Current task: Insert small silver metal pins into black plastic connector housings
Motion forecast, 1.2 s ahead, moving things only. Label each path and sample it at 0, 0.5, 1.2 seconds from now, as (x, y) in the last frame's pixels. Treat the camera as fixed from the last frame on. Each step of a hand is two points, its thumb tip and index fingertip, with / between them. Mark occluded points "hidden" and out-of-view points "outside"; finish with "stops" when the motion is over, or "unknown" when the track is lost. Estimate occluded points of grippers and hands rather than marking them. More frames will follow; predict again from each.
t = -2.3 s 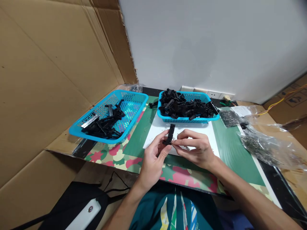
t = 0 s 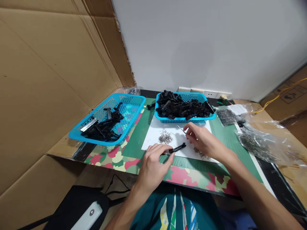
thin silver metal pin: (182, 130) (177, 134) (177, 139)
right hand: (187, 136)/(183, 133) (172, 143)/(173, 143) (173, 146)/(174, 150)

